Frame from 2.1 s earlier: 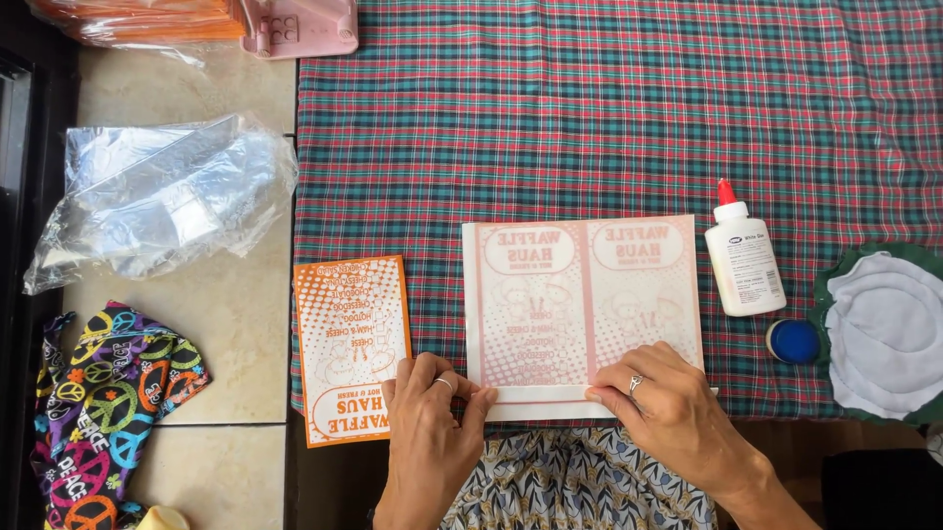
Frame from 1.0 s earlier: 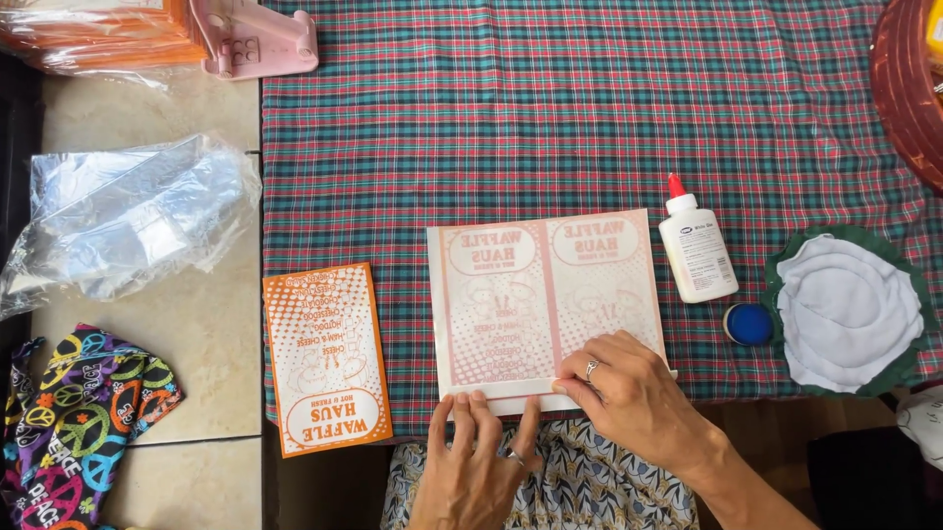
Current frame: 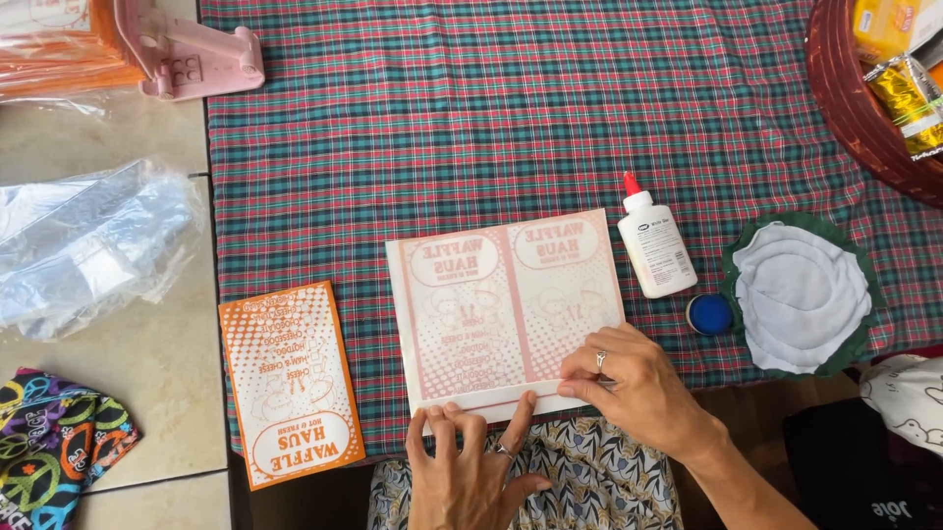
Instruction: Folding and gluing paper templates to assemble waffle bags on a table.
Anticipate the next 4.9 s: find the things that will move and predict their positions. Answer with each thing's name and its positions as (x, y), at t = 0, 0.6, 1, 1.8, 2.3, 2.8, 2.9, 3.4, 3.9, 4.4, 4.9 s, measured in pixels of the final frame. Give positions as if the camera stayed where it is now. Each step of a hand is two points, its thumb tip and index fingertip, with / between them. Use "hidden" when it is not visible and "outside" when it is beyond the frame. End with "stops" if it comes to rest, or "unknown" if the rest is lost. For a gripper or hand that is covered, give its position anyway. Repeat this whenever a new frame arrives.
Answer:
small round blue-lidded jar: (709, 314) (709, 314) (709, 314) (713, 309) (625, 380) (623, 381) (559, 393) (529, 397) (515, 400) (476, 406) (444, 404)
left hand: (558, 480)/(531, 392) (555, 491)/(534, 388) (548, 482)/(537, 385) (543, 463)/(537, 380) (546, 474)/(535, 380) (544, 476)/(537, 382) (550, 475)/(536, 385) (518, 447)/(482, 397) (521, 452)/(486, 399) (525, 426)/(481, 403) (416, 440)/(409, 421)
right hand: (557, 387)/(568, 381) (586, 385)/(590, 374) (583, 382)/(593, 375) (690, 319)/(707, 302) (607, 396)/(611, 377) (605, 398)/(611, 382) (546, 410)/(550, 392) (515, 423)/(515, 392) (503, 430)/(505, 369) (535, 416)/(529, 392) (541, 410)/(530, 396)

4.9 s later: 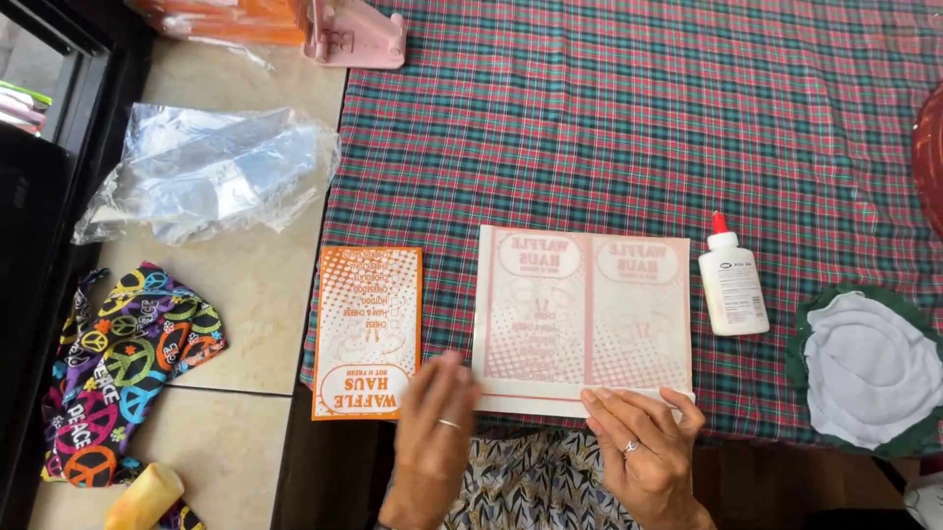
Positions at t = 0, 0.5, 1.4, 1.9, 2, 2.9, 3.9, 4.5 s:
Waffle Haus paper bag template: (584, 317) (588, 315) (596, 317) (593, 322) (592, 320) (584, 310) (573, 294) (573, 296)
small round blue-lidded jar: (507, 379) (478, 369) (439, 250) stops
left hand: (472, 407)/(472, 386) (493, 392)/(478, 372) (508, 380)/(498, 380) (495, 386)/(484, 402) (491, 386)/(477, 407) (497, 393)/(536, 371) (580, 405)/(590, 385) (524, 383)/(522, 369)
right hand: (591, 412)/(584, 396) (593, 409)/(588, 394) (595, 410)/(592, 396) (590, 403)/(592, 402) (590, 403)/(589, 401) (555, 378)/(562, 375) (653, 398)/(658, 390) (641, 398)/(647, 394)

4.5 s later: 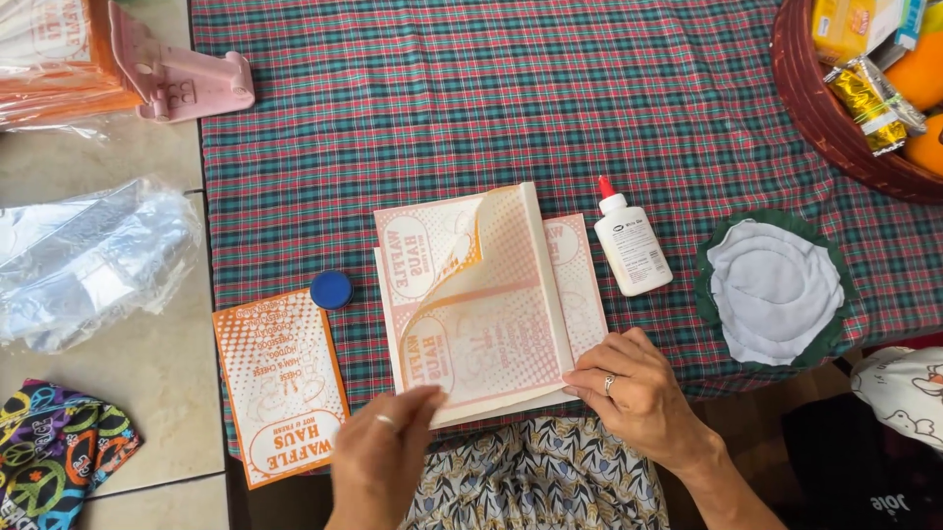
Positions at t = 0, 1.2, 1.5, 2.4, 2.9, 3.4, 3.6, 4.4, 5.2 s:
left hand: (441, 403)/(436, 390) (541, 395)/(530, 392) (537, 375)/(535, 389) (546, 368)/(531, 376) (544, 366)/(531, 376) (545, 366)/(532, 378) (546, 365)/(533, 377) (522, 395)/(508, 373) (434, 394)/(417, 399)
right hand: (562, 383)/(565, 379) (574, 381)/(576, 372) (577, 377)/(574, 371) (575, 370)/(583, 375) (574, 369)/(583, 374) (574, 369)/(578, 371) (574, 375)/(583, 376) (576, 410)/(548, 390) (537, 419)/(523, 384)

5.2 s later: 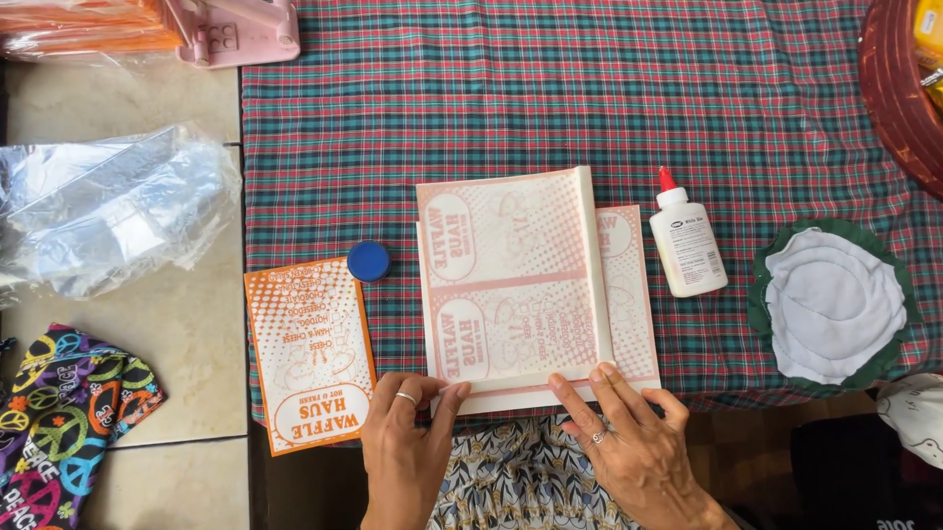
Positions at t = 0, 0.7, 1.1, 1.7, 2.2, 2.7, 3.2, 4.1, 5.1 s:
small round blue-lidded jar: (368, 261) (368, 261) (368, 261) (368, 261) (368, 261) (368, 261) (368, 261) (371, 257) (435, 402)
left hand: (462, 386)/(443, 389) (460, 392)/(443, 394) (457, 393)/(453, 383) (455, 386)/(437, 394) (458, 382)/(438, 394) (451, 380)/(434, 384) (481, 419)/(484, 387) (379, 272)/(375, 240) (445, 416)/(452, 380)
right hand: (566, 421)/(556, 385) (567, 417)/(557, 385) (572, 417)/(559, 387) (603, 403)/(552, 384) (609, 402)/(551, 384) (608, 401)/(554, 382) (593, 409)/(545, 390) (567, 413)/(546, 389) (576, 413)/(544, 387)

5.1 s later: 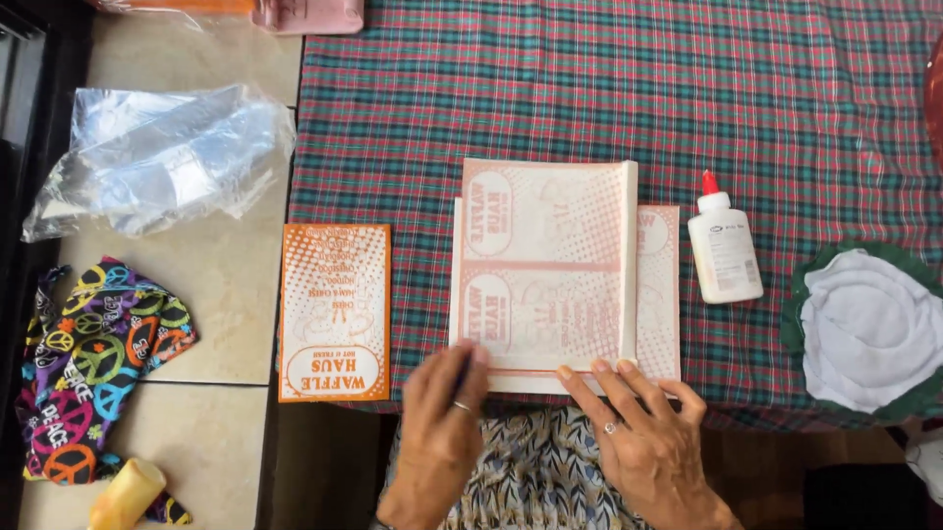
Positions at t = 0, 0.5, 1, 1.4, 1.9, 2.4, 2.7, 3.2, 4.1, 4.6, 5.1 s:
Waffle Haus paper bag template: (547, 268) (546, 270) (544, 270) (545, 268) (544, 272) (551, 270) (549, 272) (545, 273) (549, 286) (544, 299) (554, 381)
small round blue-lidded jar: (461, 371) (430, 369) (426, 366) (468, 370) (446, 369) (580, 375) (575, 380) (637, 394) (660, 205) (675, 168) (675, 168)
left hand: (467, 389)/(480, 353) (451, 377)/(446, 345) (448, 373)/(442, 342) (469, 384)/(484, 353) (455, 381)/(460, 348) (574, 413)/(575, 377) (559, 413)/(548, 375) (569, 410)/(545, 374) (604, 417)/(622, 393) (625, 415)/(615, 403) (584, 354)/(602, 315)
right hand: (596, 404)/(567, 374) (624, 397)/(606, 368) (629, 391)/(611, 368) (631, 390)/(607, 367) (650, 404)/(606, 369) (586, 419)/(583, 377) (545, 395)/(573, 377) (605, 401)/(628, 384) (621, 205)/(647, 203) (679, 233)/(679, 291) (615, 361)/(609, 335)

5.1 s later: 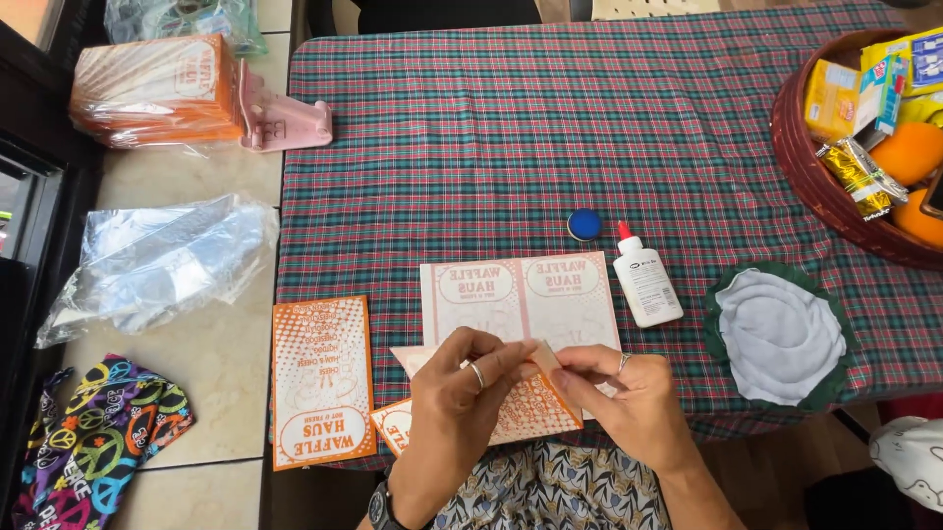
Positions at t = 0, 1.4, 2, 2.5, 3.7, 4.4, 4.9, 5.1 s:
Waffle Haus paper bag template: (508, 400) (515, 421) (531, 411) (547, 283) (520, 324) (523, 325) stops
left hand: (528, 373)/(531, 337) (525, 376)/(512, 369) (536, 382)/(530, 371) (541, 348)/(546, 335) (499, 398)/(499, 392) (501, 391)/(492, 356) (499, 396)/(494, 350) (503, 398)/(497, 349)
right hand: (559, 379)/(552, 359) (604, 425)/(603, 417) (607, 425)/(601, 407) (641, 340)/(635, 339) (566, 400)/(552, 393) (567, 401)/(554, 393) (592, 281)/(597, 281) (577, 237)/(587, 226)

